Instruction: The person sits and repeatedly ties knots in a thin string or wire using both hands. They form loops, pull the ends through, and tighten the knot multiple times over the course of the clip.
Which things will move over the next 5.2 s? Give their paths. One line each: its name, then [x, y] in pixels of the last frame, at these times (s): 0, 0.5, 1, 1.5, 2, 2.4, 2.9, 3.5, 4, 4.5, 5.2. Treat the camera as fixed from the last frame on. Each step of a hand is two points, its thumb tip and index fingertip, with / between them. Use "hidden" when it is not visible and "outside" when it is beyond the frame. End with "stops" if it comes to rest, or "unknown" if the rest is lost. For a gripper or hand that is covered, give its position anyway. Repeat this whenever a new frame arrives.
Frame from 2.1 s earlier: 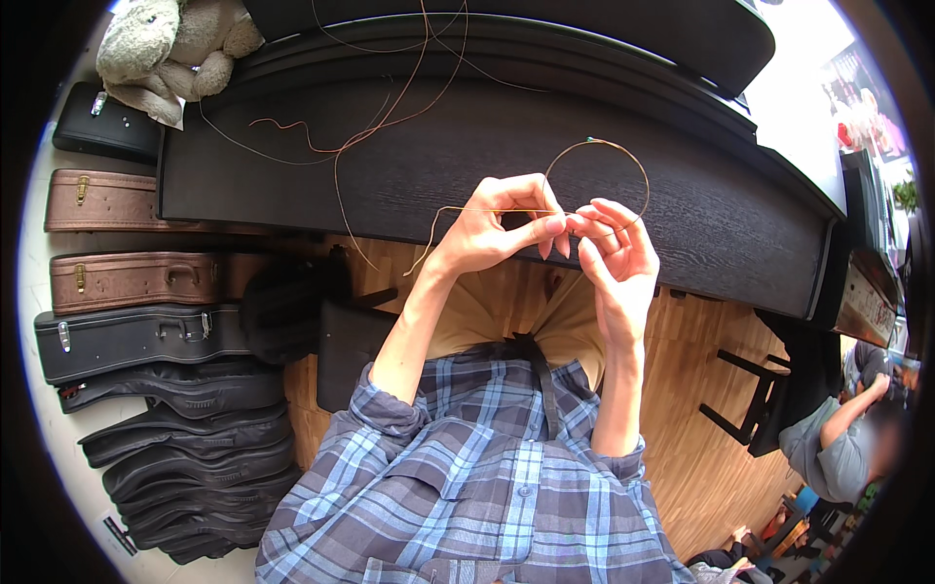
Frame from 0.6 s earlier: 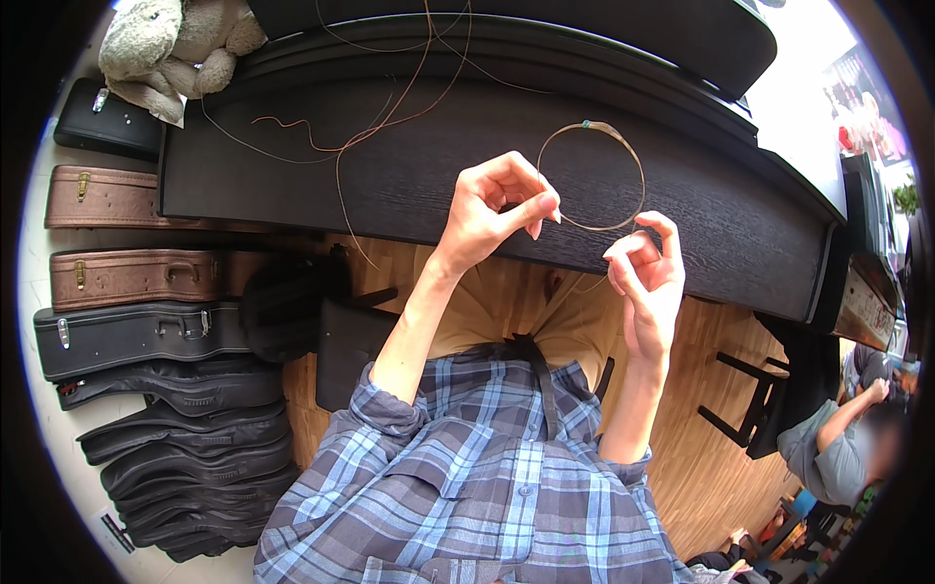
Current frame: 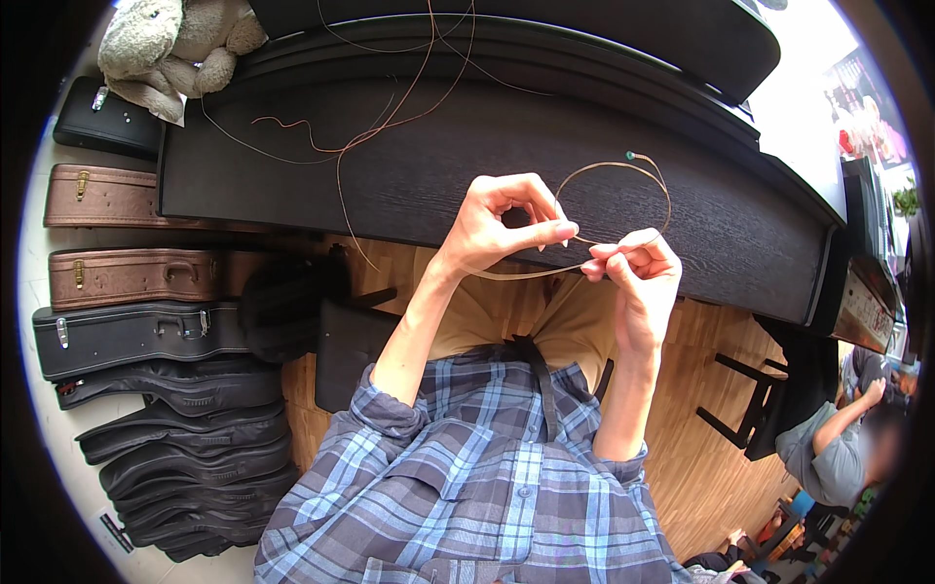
coiled bronze guitar string: [611, 204] [608, 264] [600, 195] [601, 197] [597, 197] [591, 192] [595, 193] [594, 200] [583, 174] [603, 201] [588, 190]
left hand: [571, 235]/[558, 226] [568, 256]/[563, 243] [563, 211]/[557, 210] [569, 215]/[548, 221] [564, 214]/[547, 213] [560, 208]/[549, 206] [566, 234]/[552, 224] [570, 245]/[560, 235] [553, 194]/[549, 211] [566, 213]/[557, 223] [551, 199]/[543, 194]
right hand: [611, 252]/[615, 247] [615, 243]/[619, 222] [595, 246]/[591, 226] [575, 238]/[577, 225] [576, 257]/[587, 252] [600, 266]/[597, 271] [612, 271]/[612, 268] [587, 226]/[602, 224] [590, 242]/[602, 229] [574, 236]/[577, 228] [594, 254]/[587, 258]

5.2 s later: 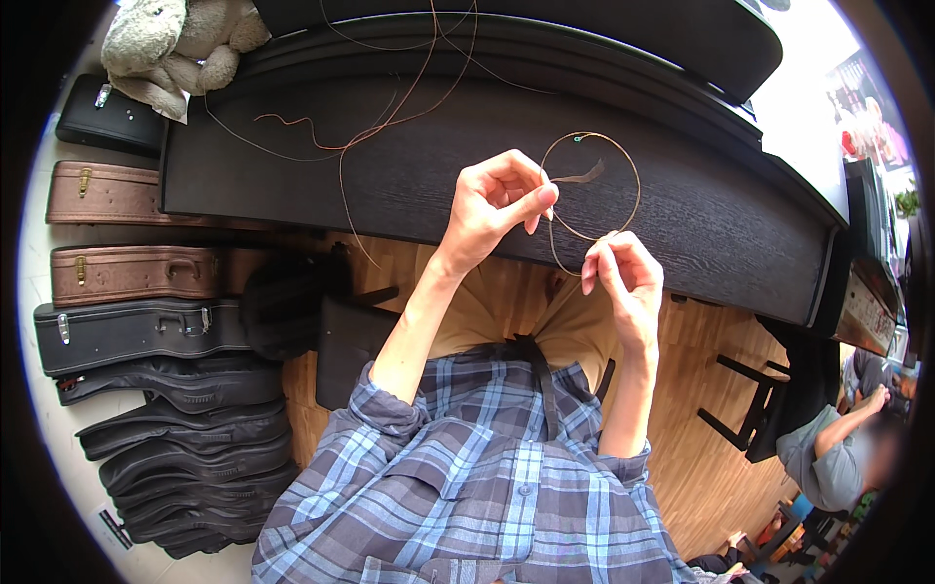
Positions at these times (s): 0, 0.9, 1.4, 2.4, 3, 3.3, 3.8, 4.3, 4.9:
coiled bronze guitar string: [590, 187] [601, 189] [591, 177] [569, 183] [585, 189] [600, 204] [590, 194] stops
left hand: [553, 195]/[546, 191] [566, 220]/[546, 213] [569, 230]/[557, 219] [572, 233]/[541, 218] [574, 232]/[547, 223] [572, 223]/[546, 224] [568, 213]/[542, 210] [567, 204]/[545, 201] [564, 201]/[544, 196]
right hand: [596, 251]/[589, 255] [610, 259]/[614, 252] [611, 214]/[617, 212] [600, 219]/[603, 192] [609, 215]/[606, 217] [624, 216]/[620, 214] [635, 222]/[621, 199] [654, 217]/[643, 196] [653, 222]/[655, 205]

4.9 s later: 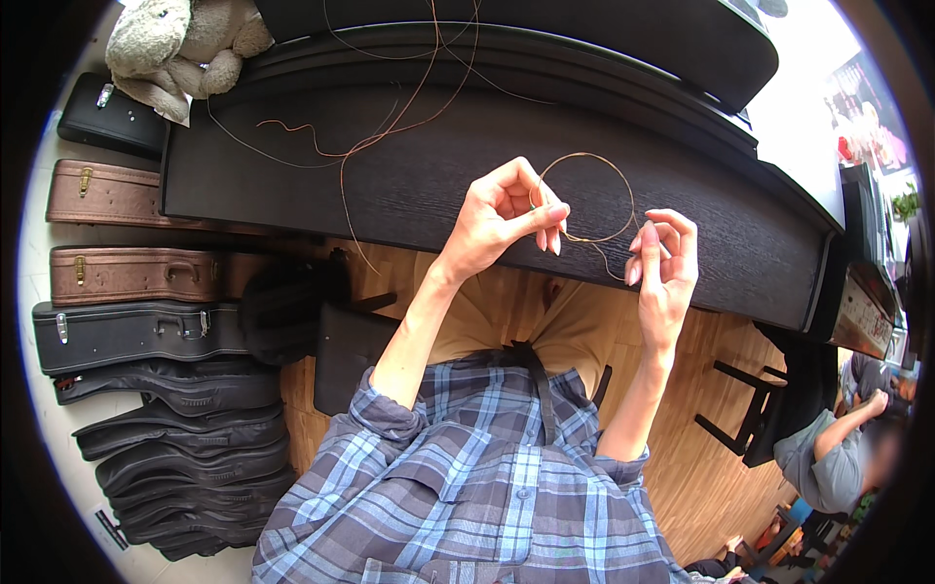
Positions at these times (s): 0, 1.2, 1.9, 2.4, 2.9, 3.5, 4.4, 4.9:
coiled bronze guitar string: [584, 199] [591, 203] [601, 222] [591, 215] [585, 210] [583, 184] [584, 190] [574, 199]
left hand: [562, 210]/[542, 205] [566, 211]/[547, 207] [568, 225]/[549, 216] [562, 209]/[542, 204] [558, 199]/[539, 198] [563, 219]/[547, 212] [561, 234]/[552, 224] [559, 234]/[551, 219]
right hand: [649, 230]/[651, 214] [609, 261]/[611, 235] [592, 246]/[615, 242] [589, 263]/[612, 234] [569, 317]/[572, 311] [630, 237]/[633, 228] [628, 224]/[629, 225] [598, 237]/[618, 235]

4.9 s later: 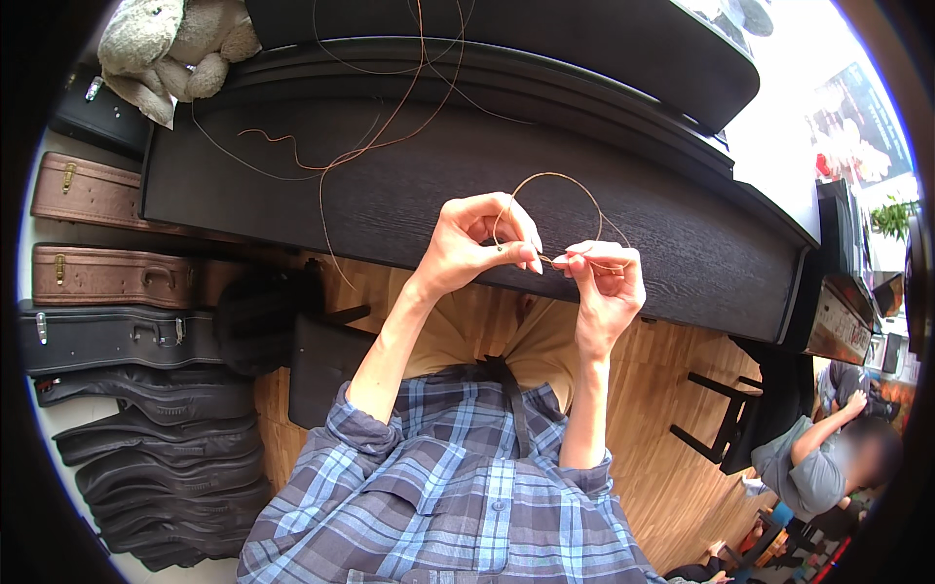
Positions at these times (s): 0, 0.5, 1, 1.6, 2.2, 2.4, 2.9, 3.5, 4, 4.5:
coiled bronze guitar string: [549, 219] [550, 235] [553, 231] [547, 225] [546, 198] [547, 199] [547, 217] [548, 220] [546, 222] [571, 219]
left hand: [534, 254]/[526, 240] [536, 258]/[525, 245] [535, 249]/[524, 238] [525, 233]/[514, 223] [529, 220]/[511, 219] [531, 223]/[512, 222] [538, 235]/[520, 233] [537, 239]/[522, 233] [537, 244]/[525, 239] [545, 246]/[538, 239]
right hand: [572, 256]/[591, 254] [566, 279]/[608, 257] [575, 272]/[617, 255] [588, 263]/[625, 247] [566, 280]/[582, 251] [566, 273]/[594, 235] [541, 279]/[550, 269] [562, 260]/[569, 268] [557, 255]/[566, 264] [553, 249]/[560, 248]

